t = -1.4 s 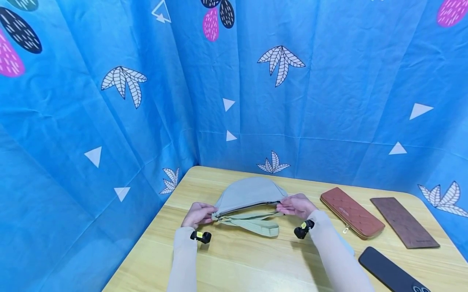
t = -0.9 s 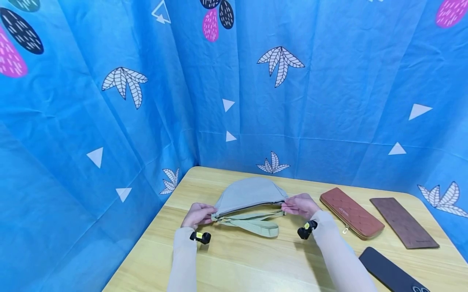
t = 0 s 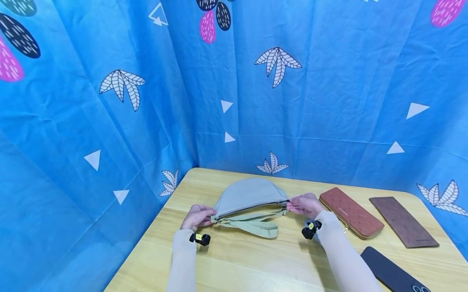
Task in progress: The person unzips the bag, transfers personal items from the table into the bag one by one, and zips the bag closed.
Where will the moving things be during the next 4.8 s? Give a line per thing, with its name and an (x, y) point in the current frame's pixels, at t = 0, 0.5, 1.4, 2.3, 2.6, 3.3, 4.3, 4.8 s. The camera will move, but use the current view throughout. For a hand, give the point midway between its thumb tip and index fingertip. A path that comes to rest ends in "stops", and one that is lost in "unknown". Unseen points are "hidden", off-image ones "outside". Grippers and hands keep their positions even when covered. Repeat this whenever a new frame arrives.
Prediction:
left hand: (213, 212) (211, 213) (211, 214) (212, 216) (208, 209) (228, 215) (227, 216) (230, 214)
right hand: (288, 202) (292, 202) (295, 201) (296, 202) (299, 203) (304, 201) (315, 199) (335, 199)

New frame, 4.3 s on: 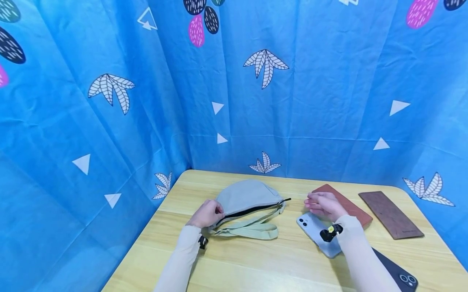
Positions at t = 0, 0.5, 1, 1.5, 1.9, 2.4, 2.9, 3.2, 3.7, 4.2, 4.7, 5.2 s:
left hand: (220, 217) (223, 214) (225, 212) (226, 213) (228, 213) (230, 219) (236, 221) (233, 221) (232, 215) (231, 212) stops
right hand: (306, 196) (325, 195) (348, 196) (361, 202) (360, 206) (355, 208) (355, 207) (355, 207) (355, 209) (354, 212) (351, 214) (347, 216)

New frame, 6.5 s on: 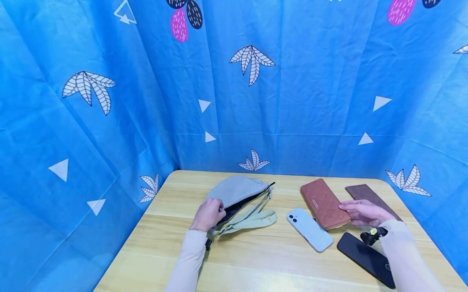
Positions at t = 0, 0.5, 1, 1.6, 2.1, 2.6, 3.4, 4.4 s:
reddish-brown zip wallet: (325, 204) (327, 203) (328, 201) (325, 199) (321, 199) (317, 199) (302, 198) (281, 207)
right hand: (337, 209) (340, 209) (342, 206) (339, 205) (336, 206) (330, 206) (316, 206) (295, 212)

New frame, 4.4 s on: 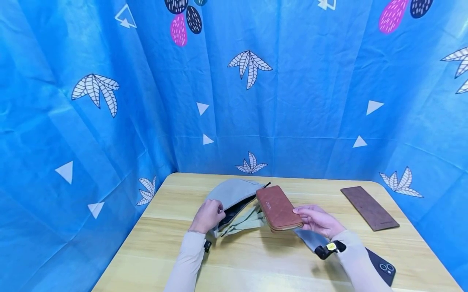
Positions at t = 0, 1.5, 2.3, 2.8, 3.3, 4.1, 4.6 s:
reddish-brown zip wallet: (279, 208) (262, 217) (252, 215) (253, 211) (250, 210) stops
right hand: (292, 213) (273, 223) (262, 221) (262, 218) (259, 216) (255, 215) (252, 216)

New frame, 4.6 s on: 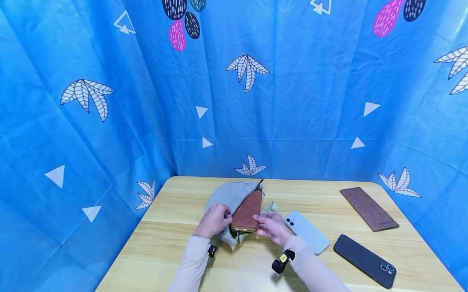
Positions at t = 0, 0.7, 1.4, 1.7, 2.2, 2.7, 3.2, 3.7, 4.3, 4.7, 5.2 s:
reddish-brown zip wallet: (246, 211) (245, 211) (242, 214) (241, 216) (240, 216) (239, 217) stops
right hand: (251, 218) (246, 218) (242, 221) (241, 221) (247, 214) (245, 216) (242, 215) (240, 214) stops

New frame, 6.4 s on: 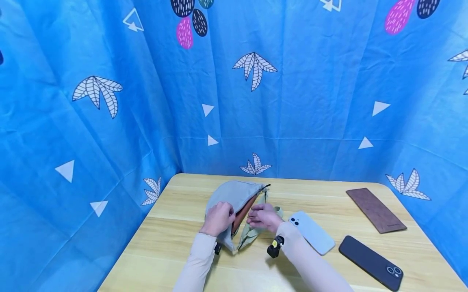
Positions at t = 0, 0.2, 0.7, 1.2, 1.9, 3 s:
right hand: (248, 213) (252, 212) (270, 207) (302, 199) (340, 195) (391, 211)

